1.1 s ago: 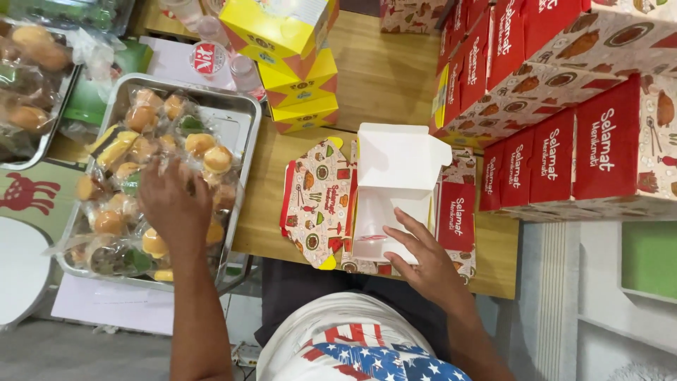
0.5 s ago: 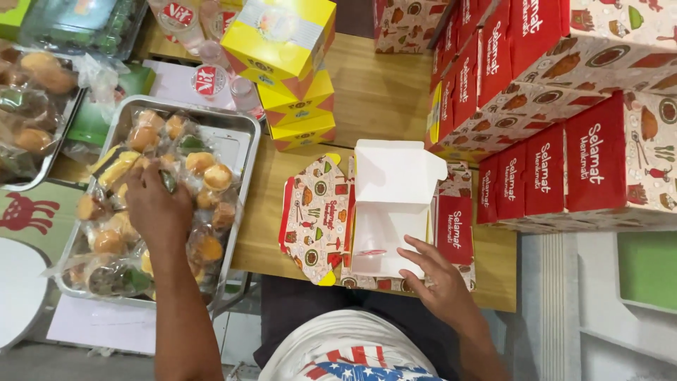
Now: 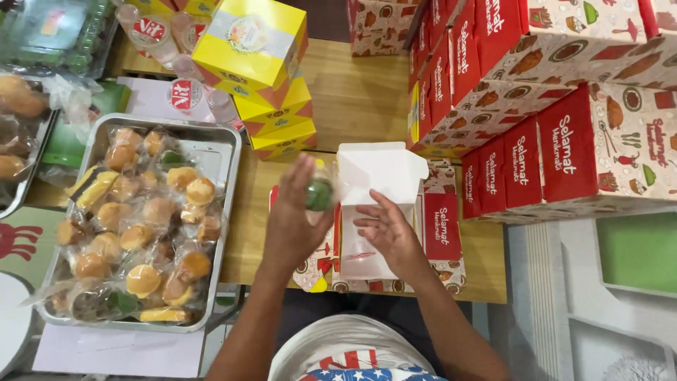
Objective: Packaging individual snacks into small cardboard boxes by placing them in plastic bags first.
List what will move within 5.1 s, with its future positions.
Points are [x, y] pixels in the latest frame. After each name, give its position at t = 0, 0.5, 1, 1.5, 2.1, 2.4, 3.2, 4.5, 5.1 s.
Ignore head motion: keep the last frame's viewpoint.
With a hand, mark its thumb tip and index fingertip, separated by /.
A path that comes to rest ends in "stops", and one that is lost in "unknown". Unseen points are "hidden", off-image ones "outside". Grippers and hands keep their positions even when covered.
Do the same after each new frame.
green round cake in clear plastic bag: [318, 195] [381, 212] [372, 232] [368, 224] [374, 241] [370, 235] [398, 230] [381, 236] [380, 240]
left hand: [329, 206]/[308, 156] [357, 219]/[338, 180] [360, 212]/[364, 208] [367, 232]/[371, 208] [354, 229]/[372, 207] [336, 221]/[356, 195] [361, 236]/[372, 226] [368, 218]/[364, 220] [366, 220]/[366, 223]
right hand: [367, 233]/[371, 195] [391, 219]/[404, 183] [377, 239]/[403, 190] [371, 249]/[373, 232] [432, 219]/[418, 209] [428, 216]/[416, 210] [400, 232]/[412, 188] [381, 250]/[396, 199] [404, 221]/[389, 210]

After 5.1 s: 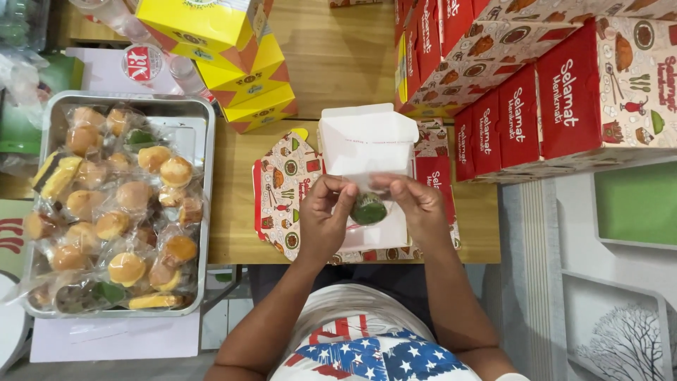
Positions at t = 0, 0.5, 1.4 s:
green round cake in clear plastic bag: [368, 208] [365, 208] [357, 198]
left hand: [353, 189]/[354, 192] [349, 196]/[352, 200] [349, 201]/[352, 173]
right hand: [394, 186]/[378, 176] [391, 187]/[375, 194] [369, 255]/[371, 244]

